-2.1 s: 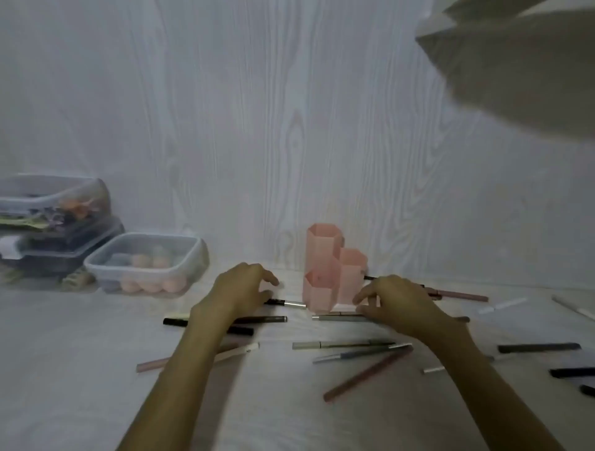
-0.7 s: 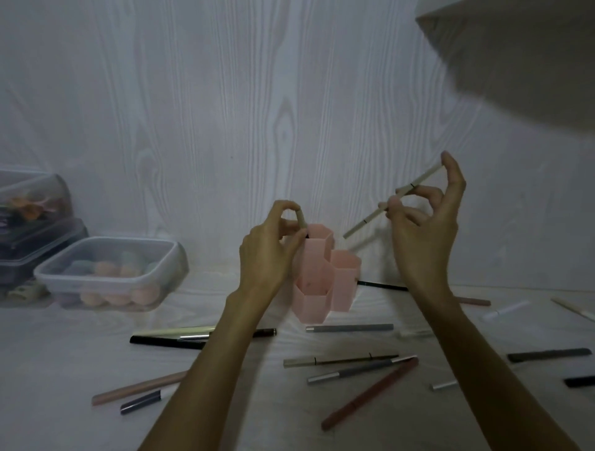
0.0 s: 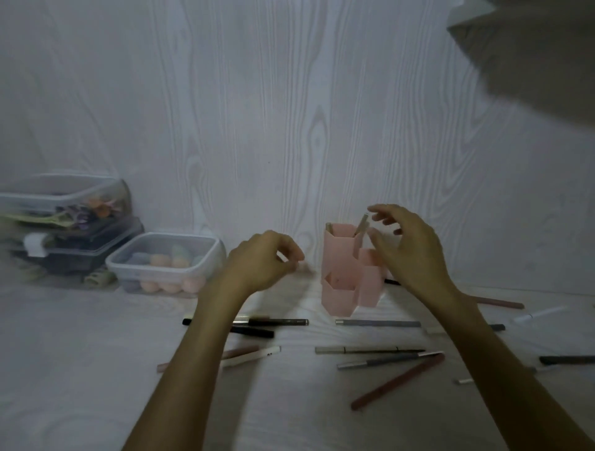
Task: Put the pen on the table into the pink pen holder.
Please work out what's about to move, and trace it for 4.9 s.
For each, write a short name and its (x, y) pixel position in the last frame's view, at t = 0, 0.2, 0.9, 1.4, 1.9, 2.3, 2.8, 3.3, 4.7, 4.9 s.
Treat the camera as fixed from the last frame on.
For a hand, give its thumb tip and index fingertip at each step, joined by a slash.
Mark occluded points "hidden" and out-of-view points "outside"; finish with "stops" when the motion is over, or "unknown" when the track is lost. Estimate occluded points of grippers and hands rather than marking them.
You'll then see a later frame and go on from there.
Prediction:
dark brown pen with metal bands: (271, 322) (279, 323) (286, 214) (332, 227) (325, 227) (325, 227) (325, 227) hidden hidden hidden
gray pen: (377, 323) (377, 323) (386, 267) (434, 212) (366, 200) (341, 229) hidden hidden hidden hidden
pale yellow pen: (237, 296) (237, 296) (237, 296) (237, 296) (237, 296) (224, 293) (242, 255) (348, 215) hidden hidden
olive-beige banded pen: (369, 350) (369, 350) (369, 350) (369, 350) (369, 350) (369, 350) (367, 351) (367, 334) hidden hidden
left hand: (298, 262)/(305, 261) (304, 315)/(307, 303) (283, 199)/(282, 188) (330, 223)/(331, 212) (263, 254)/(275, 244) (262, 287)/(265, 279) (254, 247)/(250, 244) (317, 201)/(314, 190) (234, 321)/(256, 310) (236, 339)/(253, 326)
right hand: (370, 227)/(368, 206) (373, 268)/(360, 265) (379, 266)/(376, 264) (441, 203)/(473, 166) (371, 192)/(390, 160) (339, 227)/(335, 221) (354, 341)/(344, 335) (366, 328)/(355, 331) (371, 344)/(357, 335) (374, 365)/(362, 351)

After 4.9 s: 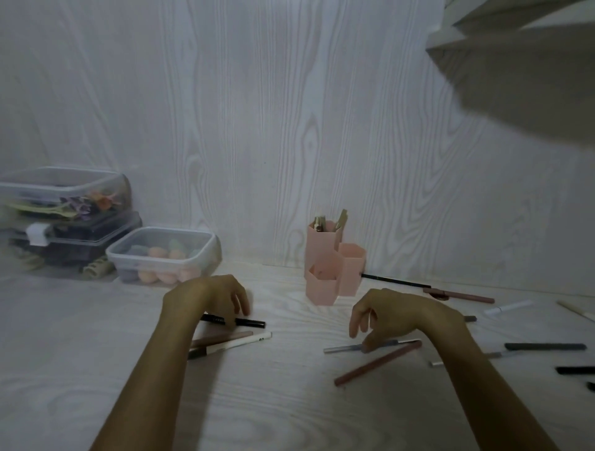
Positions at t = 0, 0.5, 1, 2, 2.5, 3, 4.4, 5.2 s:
black pen with white lettering: (226, 320) (267, 259) (323, 196) (320, 214) (319, 220) stops
gray pen with silver ends: (371, 346) (350, 290) (414, 228) (331, 223) hidden hidden hidden hidden
dusty pink pen: (210, 340) (210, 340) (210, 340) (202, 337) (249, 298) (298, 257) hidden hidden
dark red pen: (377, 364) (377, 364) (377, 364) (377, 364) (372, 356) (364, 303) (336, 206) (334, 220)
white pen with dark cap: (229, 345) (229, 345) (229, 345) (229, 345) (229, 345) (229, 345) (306, 306) (307, 266)
white pen with gray cap: (468, 319) (468, 319) (468, 319) (468, 319) (468, 319) (468, 319) (468, 319) (406, 308)
left hand: (230, 325)/(246, 315) (267, 264)/(272, 256) (317, 190)/(308, 160) (233, 333)/(244, 324) (269, 321)/(270, 311) (294, 233)/(293, 229) (289, 316)/(288, 313) (295, 253)/(297, 250)
right hand: (357, 348)/(347, 337) (351, 286)/(343, 286) (418, 218)/(453, 174) (342, 220)/(341, 199) (361, 363)/(354, 356) (359, 297)/(350, 294) (337, 209)/(340, 177) (400, 308)/(392, 301)

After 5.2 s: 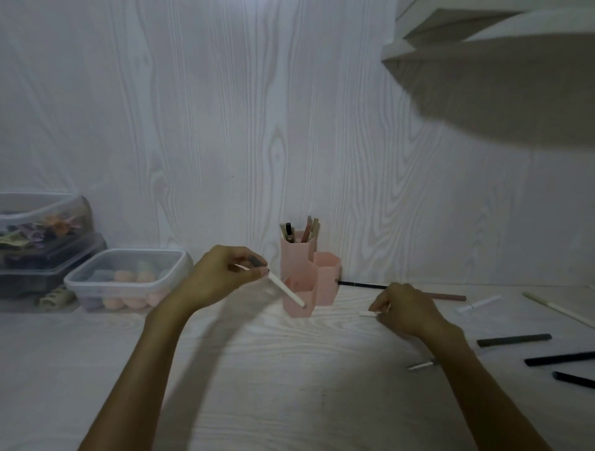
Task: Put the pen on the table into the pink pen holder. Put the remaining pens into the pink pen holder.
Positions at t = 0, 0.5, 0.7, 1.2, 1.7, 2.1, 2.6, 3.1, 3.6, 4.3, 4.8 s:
white pen with dark cap: (277, 282) (289, 264) (286, 270) stops
white pen with gray cap: (381, 313) (356, 310) (371, 268) (313, 244) (339, 255) stops
gray pen with silver ends: (433, 363) (433, 363) (433, 363) (433, 363) (433, 363) (454, 358) (315, 254) (295, 231) hidden hidden hidden
dark olive pen: (514, 339) (514, 339) (514, 339) (514, 339) (514, 339) (488, 331) (364, 326) (375, 249) (333, 236) (337, 255) (337, 255)
thin black pen: (366, 285) (366, 285) (366, 285) (366, 285) (366, 285) (366, 285) (366, 285) (366, 285) (366, 285) (373, 283) (375, 296)
rosy brown pen: (439, 297) (439, 297) (439, 297) (439, 297) (439, 297) (439, 297) (439, 297) (439, 297) (439, 297) (424, 293) (420, 302)
left hand: (267, 267)/(269, 264) (288, 251)/(277, 239) (285, 266)/(273, 248) (261, 255)/(256, 243) (372, 304)/(374, 304) (417, 351)/(415, 355) (291, 236)/(290, 231) (288, 218)/(286, 205) (285, 250)/(293, 229) (374, 299)/(384, 276) (382, 313)/(388, 286)
right hand: (376, 313)/(369, 306) (347, 312)/(338, 305) (368, 255)/(367, 241) (320, 244)/(315, 231) (458, 301)/(440, 304) (474, 331)/(460, 326) (351, 326)/(340, 320) (381, 226)/(377, 203) (342, 225)/(348, 208) (426, 296)/(413, 289) (421, 296)/(410, 300)

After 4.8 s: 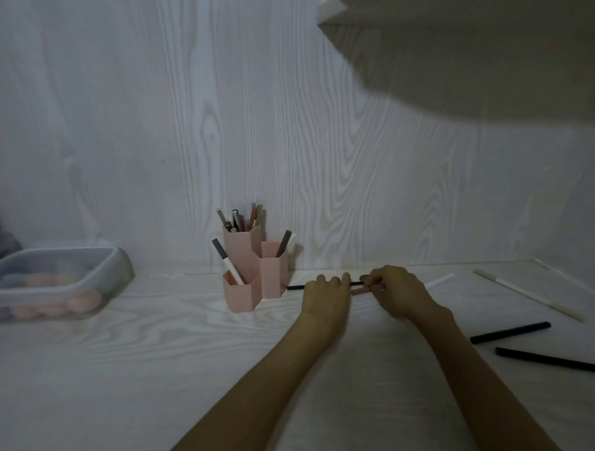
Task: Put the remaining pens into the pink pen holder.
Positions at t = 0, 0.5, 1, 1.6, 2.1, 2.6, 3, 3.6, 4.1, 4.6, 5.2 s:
thin black pen: (325, 285) (293, 330) (183, 236) (233, 215) (265, 247) (265, 247) (265, 247) (265, 247) (265, 247) (265, 247) hidden
rosy brown pen: (372, 288) (362, 309) (261, 216) hidden hidden (221, 257) stops
short white pen: (437, 282) (437, 282) (437, 282) (437, 282) (437, 284) (438, 286) (417, 299) (209, 259) (206, 261) (234, 266) (233, 260)
black pen: (510, 332) (510, 332) (510, 332) (510, 332) (510, 332) (496, 333) (452, 316) (296, 315) (269, 318) (316, 276) (279, 217)
black pen: (546, 359) (546, 359) (546, 359) (546, 359) (546, 359) (512, 343) (468, 320) (314, 313) (304, 327) (304, 327) (308, 329)
left hand: (334, 302)/(341, 273) (302, 310)/(305, 307) (182, 224)/(141, 176) (242, 209)/(207, 177) (275, 235)/(267, 199) (417, 304)/(423, 281) (397, 300)/(403, 296) (180, 265)/(186, 260) (197, 251)/(191, 238) (222, 259)/(222, 248) (270, 332)/(272, 325)
right hand: (373, 282)/(363, 286) (355, 308)/(351, 304) (254, 229)/(266, 195) (298, 268)/(280, 261) (401, 289)/(383, 289) (491, 337)/(479, 321) (458, 321)/(440, 300) (284, 318)/(288, 296) (270, 331)/(262, 315) (304, 276)/(302, 266) (277, 214)/(291, 171)

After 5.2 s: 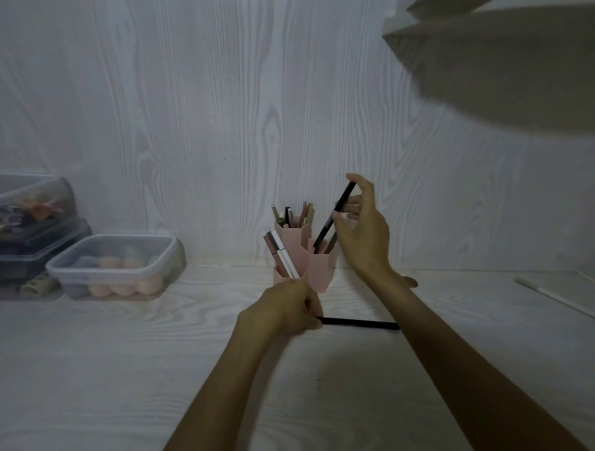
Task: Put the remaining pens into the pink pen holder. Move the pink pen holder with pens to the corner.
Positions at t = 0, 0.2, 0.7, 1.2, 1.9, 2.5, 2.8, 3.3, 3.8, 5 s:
pink pen holder: (302, 259) (302, 259) (302, 259) (302, 259) (302, 259) (302, 259) (302, 259) (302, 259) (301, 259) outside
black pen with white lettering: (286, 216) (286, 216) (286, 216) (286, 216) (286, 216) (286, 216) (286, 216) (286, 216) (287, 217) outside
white pen with dark cap: (282, 258) (282, 258) (282, 258) (282, 258) (282, 258) (282, 258) (282, 258) (282, 258) (281, 256) (572, 261)
dark olive pen: (331, 244) (331, 244) (331, 244) (331, 244) (331, 244) (331, 244) (331, 244) (332, 241) (333, 239) outside
rosy brown pen: (273, 253) (273, 253) (273, 253) (273, 253) (273, 253) (273, 253) (273, 253) (273, 253) (274, 256) (562, 262)
short white pen: (285, 255) (285, 255) (285, 255) (285, 255) (285, 255) (285, 255) (285, 255) (285, 255) (285, 255) (583, 262)
black pen: (335, 215) (316, 236) (323, 240) (323, 240) (323, 240) (323, 240) (323, 240) (324, 240) (325, 240) outside
black pen: (357, 323) (317, 313) (286, 190) (317, 237) (323, 241) (323, 241) (323, 241) (322, 241) (321, 242) outside
long cream pen with beige ends: (557, 298) (557, 298) (557, 298) (557, 298) (547, 306) (436, 293) (354, 203) (303, 215) (302, 214) hidden
left hand: (321, 322)/(321, 317) (290, 288)/(295, 284) (285, 157)/(278, 146) (321, 221)/(321, 215) (477, 316)/(479, 292) (398, 296)/(406, 290) (327, 230)/(328, 217) (262, 252)/(253, 240) (303, 294)/(286, 269) (584, 299)/(556, 271)
right hand: (334, 213)/(351, 173) (324, 225)/(318, 209) (345, 246)/(336, 212) (394, 280)/(379, 271) (557, 308)/(557, 305) (444, 292)/(443, 273) (369, 189)/(385, 169) (305, 200)/(297, 207) (315, 288)/(331, 251) outside

